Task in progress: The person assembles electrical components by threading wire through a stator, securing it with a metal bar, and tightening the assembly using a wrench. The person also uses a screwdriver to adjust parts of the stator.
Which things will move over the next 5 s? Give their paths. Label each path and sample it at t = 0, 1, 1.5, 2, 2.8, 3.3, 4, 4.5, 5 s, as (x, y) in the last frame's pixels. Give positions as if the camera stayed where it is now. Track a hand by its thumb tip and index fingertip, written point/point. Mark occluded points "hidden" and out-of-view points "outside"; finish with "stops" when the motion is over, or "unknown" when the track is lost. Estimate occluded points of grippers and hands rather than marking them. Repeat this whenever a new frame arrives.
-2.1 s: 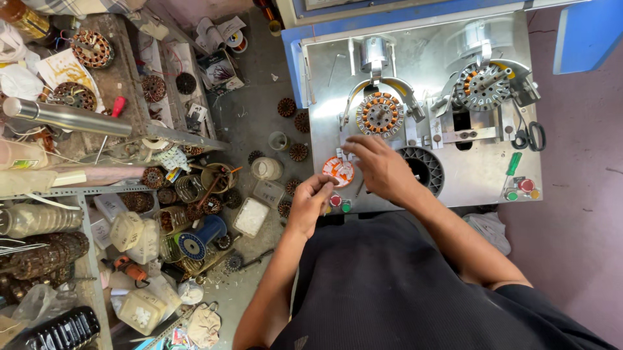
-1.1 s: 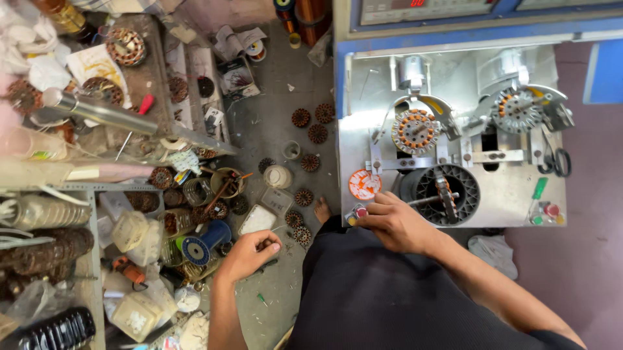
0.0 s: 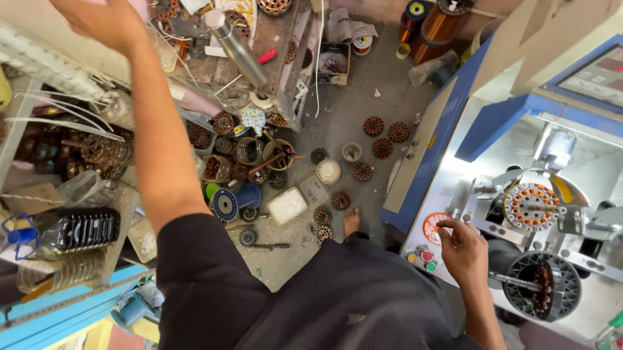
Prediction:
copper-wound stator with full ring of coils: (531, 206) (531, 206) (531, 206) (531, 206) (535, 205) (531, 204) (533, 204) (587, 191) (573, 203)
right hand: (442, 232)/(441, 223) (502, 290)/(503, 282) unknown

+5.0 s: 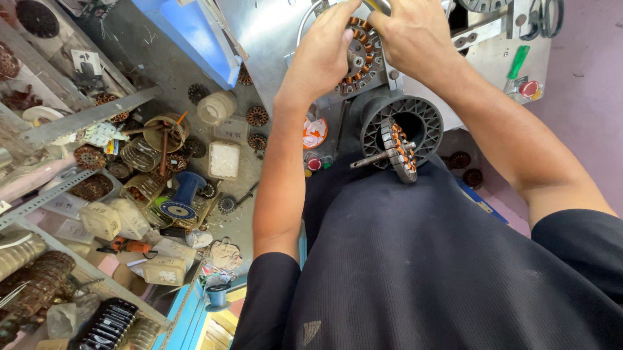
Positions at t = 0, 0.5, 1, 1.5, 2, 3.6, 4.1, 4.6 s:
copper-wound stator with full ring of coils: (356, 54) (354, 56) (356, 62) (359, 61) (356, 61) (361, 101) stops
left hand: (348, 33)/outside (339, 36)/(343, 4) (352, 20)/outside (337, 45)/(339, 39) (368, 74)/(366, 70) (337, 171)/(335, 165) (364, 166)/(363, 161) (373, 175)/(371, 173)
right hand: (386, 29)/(379, 23) (382, 15)/(366, 2) (393, 21)/(372, 10) (356, 34)/(353, 31) (411, 36)/(415, 36) unknown

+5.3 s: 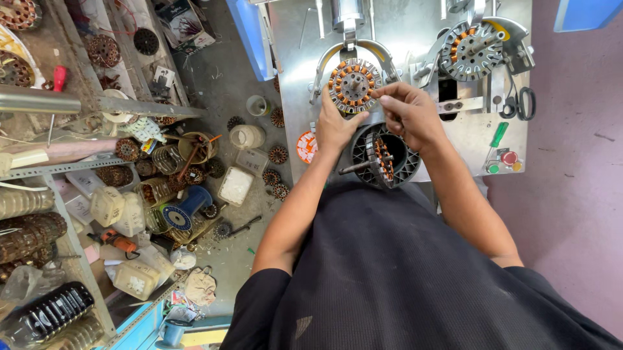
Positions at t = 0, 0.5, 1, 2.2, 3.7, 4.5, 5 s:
copper-wound stator with full ring of coils: (354, 86) (355, 86) (355, 86) (353, 72) stops
left hand: (366, 117)/(323, 87) (366, 114)/(325, 82) (362, 115)/(323, 80) (324, 186)/(311, 174) (313, 179)/(308, 171) (313, 178)/(305, 172) (321, 155)/(313, 148)
right hand: (383, 100)/(376, 96) (385, 114)/(378, 109) (379, 120)/(372, 115) (378, 126)/(371, 123) (368, 131)/(365, 130) (367, 129)/(363, 129) (371, 98)/(367, 95)

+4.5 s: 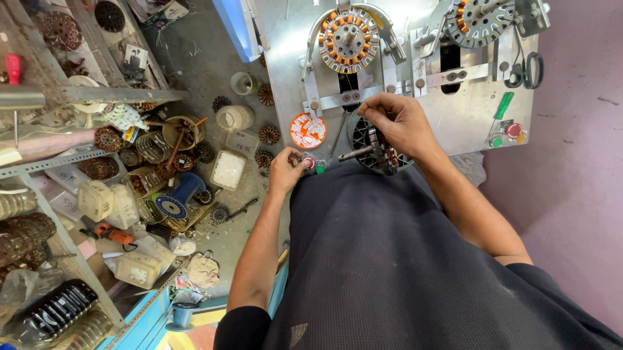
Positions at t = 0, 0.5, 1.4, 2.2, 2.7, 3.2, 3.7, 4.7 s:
copper-wound stator with full ring of coils: (348, 41) (348, 41) (348, 41) (348, 41) (348, 41) (348, 41) (348, 41) (322, 42)
dark grey plastic spool: (378, 140) (378, 140) (378, 140) (378, 140) (387, 132) (439, 139) (470, 114) (470, 114)
copper-wound stator with long steel shaft: (384, 149) (384, 149) (384, 149) (384, 149) (385, 144) (448, 152) (481, 120) (481, 120)
small silver hex key: (287, 9) (287, 9) hidden hidden hidden (296, 5) (285, 137) (359, 77)
left hand: (308, 163)/(299, 157) (317, 140)/(307, 132) (341, 137)/(338, 129) (336, 137)/(329, 140) (284, 42)/(271, 40) (291, 17)/(286, 16) (292, 133)/(289, 131) (327, 65)/(324, 61)
right hand: (366, 111)/(362, 112) (370, 76)/(366, 73) (424, 136)/(431, 126) (446, 126)/(450, 122) (419, 129)/(417, 122) (473, 142)/(475, 134) (496, 149)/(504, 146) (371, 87)/(367, 86)

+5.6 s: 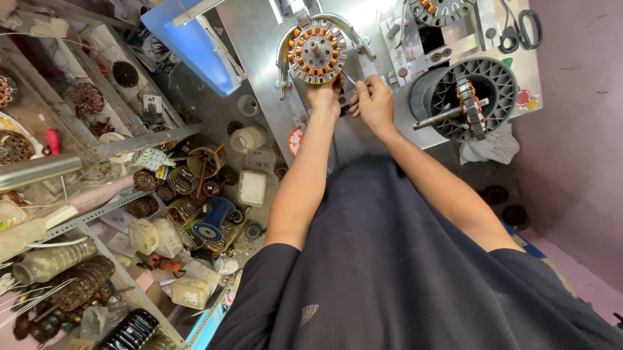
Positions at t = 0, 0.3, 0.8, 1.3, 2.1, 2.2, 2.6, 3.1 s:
small silver hex key: (350, 81) (345, 77) (353, 75) (354, 73) (345, 77) (345, 77) (349, 72) (349, 68)
left hand: (335, 70)/(329, 67) (331, 67)/(319, 64) (338, 64)/(327, 49) (339, 63)/(331, 47) (329, 41)/(326, 26) (334, 47)/(327, 29) (340, 51)/(329, 27) (338, 54)/(327, 32)
right hand: (359, 82)/(358, 90) (350, 76)/(353, 83) (362, 76)/(364, 85) (361, 72)/(368, 76) (350, 64)/(361, 71) (349, 64)/(360, 71) (352, 67)/(356, 81) (354, 65)/(361, 73)

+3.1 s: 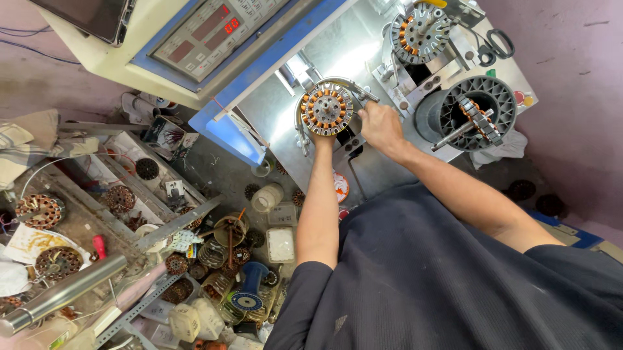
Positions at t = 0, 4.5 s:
small silver hex key: (356, 114) (384, 168)
left hand: (341, 105)/(327, 89) (358, 115)/(302, 125)

